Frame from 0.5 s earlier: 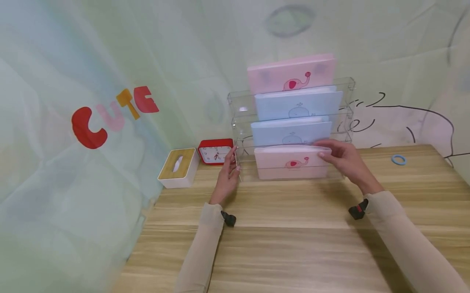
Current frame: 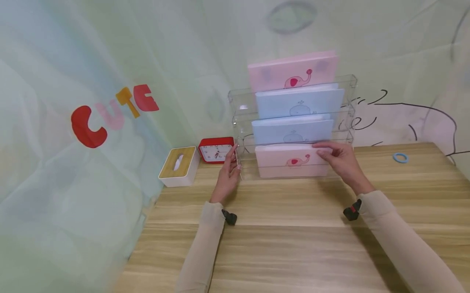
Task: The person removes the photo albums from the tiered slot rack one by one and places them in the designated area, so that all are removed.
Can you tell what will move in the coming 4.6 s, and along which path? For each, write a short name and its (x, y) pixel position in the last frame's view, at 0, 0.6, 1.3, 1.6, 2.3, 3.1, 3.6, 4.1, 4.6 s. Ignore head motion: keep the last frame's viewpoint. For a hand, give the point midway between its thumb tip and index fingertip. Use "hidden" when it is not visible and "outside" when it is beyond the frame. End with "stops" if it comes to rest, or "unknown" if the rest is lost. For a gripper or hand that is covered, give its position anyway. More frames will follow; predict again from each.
pink elephant photo album: (293, 161) (294, 160) (294, 156) (293, 152) (293, 146) (292, 164) (289, 176) (286, 187) (282, 192)
right hand: (305, 148) (305, 145) (309, 140) (309, 136) (312, 129) (309, 142) (305, 153) (300, 160) (293, 165)

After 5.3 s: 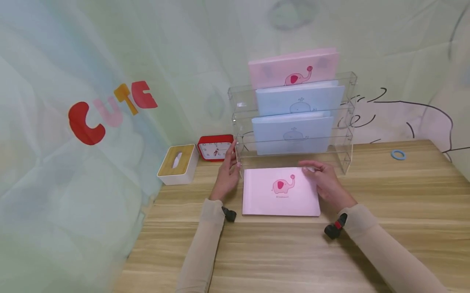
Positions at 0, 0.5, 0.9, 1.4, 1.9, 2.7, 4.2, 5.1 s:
right hand: (290, 165) (285, 172) (285, 176) (293, 174) (300, 170) (318, 134) (315, 119) (303, 120)

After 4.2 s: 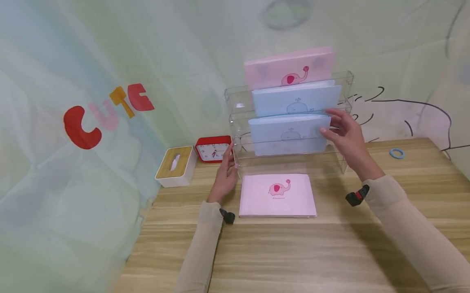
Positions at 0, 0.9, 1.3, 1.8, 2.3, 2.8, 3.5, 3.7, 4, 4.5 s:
right hand: (312, 119) (300, 120) (299, 120) (300, 119) (300, 118) (301, 115) (305, 112) stops

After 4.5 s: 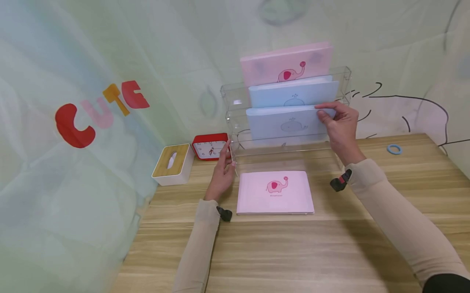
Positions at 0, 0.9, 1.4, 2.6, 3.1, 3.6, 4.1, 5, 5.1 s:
blue whale photo album: (290, 125) (291, 124) (290, 124) (297, 135) (305, 139) (310, 145) (317, 148) (330, 159) (332, 161)
right hand: (306, 109) (307, 110) (308, 111) (317, 114) (324, 116) (331, 120) (337, 122) (349, 131) (350, 132)

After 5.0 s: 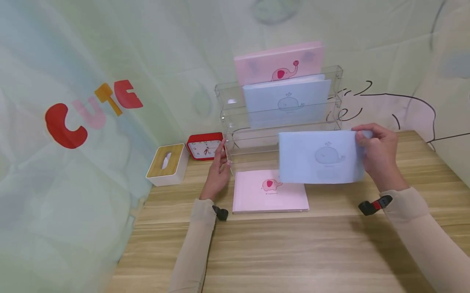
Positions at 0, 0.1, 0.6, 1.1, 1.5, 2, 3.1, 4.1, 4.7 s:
blue whale photo album: (323, 157) (325, 159) (333, 165) (340, 172) (344, 176) (346, 182) (346, 184) stops
right hand: (342, 129) (343, 130) (347, 136) (354, 142) (355, 147) (354, 155) (354, 156) (351, 142) (339, 126)

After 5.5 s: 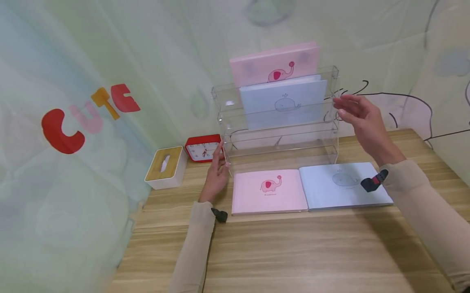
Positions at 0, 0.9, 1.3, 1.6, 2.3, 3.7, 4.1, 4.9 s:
right hand: (328, 105) (321, 92) (317, 91) (315, 90) (314, 87) (302, 85) (298, 85) (296, 84)

